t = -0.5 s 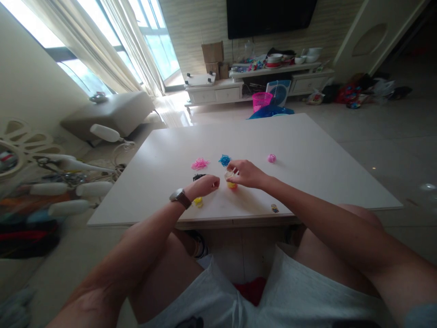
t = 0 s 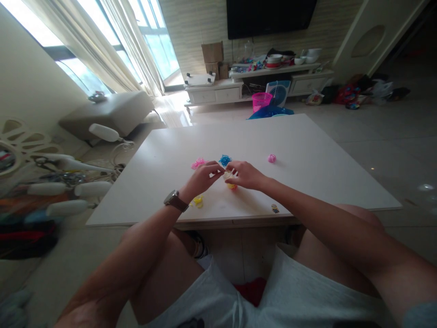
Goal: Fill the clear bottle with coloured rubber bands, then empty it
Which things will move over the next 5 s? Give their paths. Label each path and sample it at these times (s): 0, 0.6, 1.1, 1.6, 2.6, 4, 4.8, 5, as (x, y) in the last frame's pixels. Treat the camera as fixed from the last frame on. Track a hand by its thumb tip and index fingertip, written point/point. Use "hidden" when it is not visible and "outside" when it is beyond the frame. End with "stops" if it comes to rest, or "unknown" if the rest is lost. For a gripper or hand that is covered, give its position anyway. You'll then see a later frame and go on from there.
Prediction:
bunch of yellow rubber bands: (197, 201) (197, 201) (199, 198) (200, 193) (211, 180) (224, 182) stops
left hand: (223, 173)/(225, 175) (196, 197)/(195, 192) (196, 202)/(195, 198) (196, 194)/(195, 195) (210, 181)/(209, 182) (221, 183)/(219, 189) (222, 181)/(223, 184) (223, 180)/(223, 182)

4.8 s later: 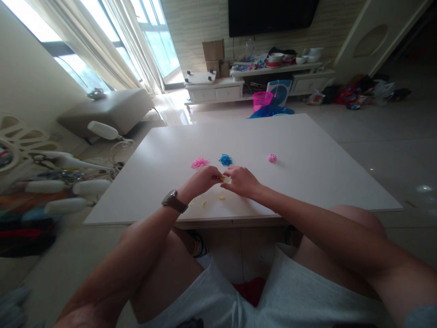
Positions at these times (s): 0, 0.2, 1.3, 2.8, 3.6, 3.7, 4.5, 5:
clear bottle: (227, 181) (227, 181) (228, 180) (234, 171) stops
left hand: (222, 180)/(223, 184) (223, 180)/(223, 182) (224, 176)/(225, 177) (201, 194)/(202, 192) (205, 204)/(205, 202) (205, 203)/(204, 203) (195, 198)/(195, 199) (189, 203)/(190, 202)
right hand: (222, 185)/(224, 180) (222, 185)/(224, 180) (223, 183)/(224, 178) (231, 169)/(233, 164) stops

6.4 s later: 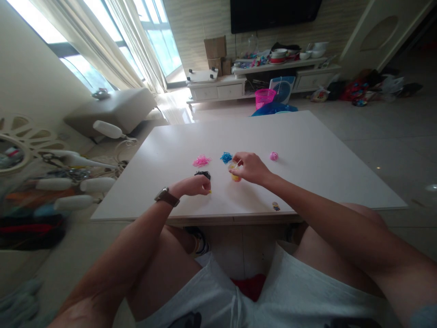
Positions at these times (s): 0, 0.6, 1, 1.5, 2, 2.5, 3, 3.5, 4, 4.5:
clear bottle: (235, 171) (232, 175) (232, 174) (224, 172) (222, 170) (223, 168) (224, 168) (232, 168) (233, 170) (235, 172)
small bunch of yellow rubber bands: (209, 192) (229, 174) (229, 171) hidden hidden hidden hidden hidden hidden hidden
left hand: (208, 193)/(208, 194) (228, 173)/(231, 175) (228, 172)/(233, 170) (226, 169)/(226, 161) (227, 176)/(228, 165) (229, 175)/(229, 163) (228, 175)/(228, 165) (200, 161)/(197, 162) (203, 176)/(205, 174) (207, 170)/(207, 171)
right hand: (231, 171)/(234, 166) (228, 178)/(228, 174) (230, 177)/(228, 171) (227, 163)/(233, 155) (230, 176)/(224, 170) (230, 171)/(228, 167) (230, 170)/(229, 163) (230, 167)/(234, 152) (231, 173)/(229, 159) (232, 174)/(230, 160)

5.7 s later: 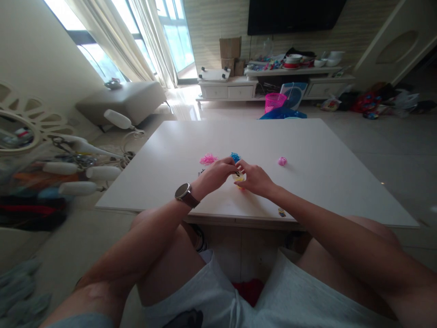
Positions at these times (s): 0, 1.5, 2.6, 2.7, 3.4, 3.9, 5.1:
left hand: (237, 171)/(241, 175) (236, 172)/(240, 173) (228, 175)/(233, 174) (227, 175)/(232, 174) (206, 171)/(208, 171) (208, 173)/(209, 174) (215, 167)/(220, 168)
right hand: (237, 182)/(235, 170) (235, 180)/(236, 170) (247, 194)/(246, 194) (247, 192)/(247, 193) (236, 170)/(237, 171) (240, 167)/(241, 168) (243, 168)/(241, 168)

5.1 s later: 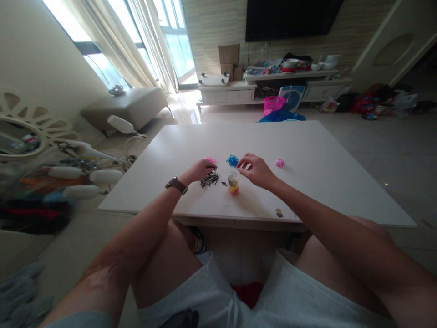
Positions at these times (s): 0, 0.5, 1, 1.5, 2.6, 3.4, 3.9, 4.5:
clear bottle: (234, 185) (234, 185) (234, 185) (234, 185) (232, 185) (230, 176) (229, 175) (228, 180)
pinch of black rubber bands: (214, 169) (226, 170) (231, 171) (233, 175) hidden hidden hidden hidden
left hand: (213, 170)/(218, 171) (224, 169)/(233, 168) (228, 172)/(234, 171) (233, 174)/(237, 176) (234, 174)/(234, 176) (237, 181)/(234, 178) (239, 180)/(235, 178) (240, 183)/(235, 181)
right hand: (240, 169)/(238, 170) (241, 170)/(237, 172) (240, 172)/(236, 172) (239, 173)/(236, 174) (239, 174)/(236, 174) (244, 182)/(230, 178) (239, 178)/(233, 177) (240, 181)/(232, 180)

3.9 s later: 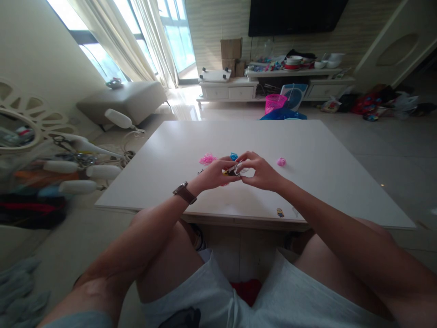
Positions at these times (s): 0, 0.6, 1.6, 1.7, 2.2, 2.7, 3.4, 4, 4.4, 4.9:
clear bottle: (231, 173) (230, 178) (243, 175) (244, 175) (244, 176) (243, 177) (239, 183) (239, 183) (240, 180) (238, 179)
bunch of black rubber bands: (203, 172) (203, 172) (203, 172) (203, 172) (203, 172) (203, 172) (214, 175) (218, 174) (223, 171) (233, 166)
left hand: (241, 179)/(238, 176) (242, 182)/(237, 180) (222, 184)/(223, 183) (222, 181)/(223, 181) (235, 169)/(239, 170) (240, 173)/(242, 172) (215, 181)/(215, 175) (218, 175)/(218, 175) (224, 173)/(222, 171) (231, 167)/(234, 168)
right hand: (242, 177)/(235, 176) (242, 180)/(234, 178) (242, 172)/(240, 161) (242, 173)/(240, 162) (242, 177)/(237, 166) stops

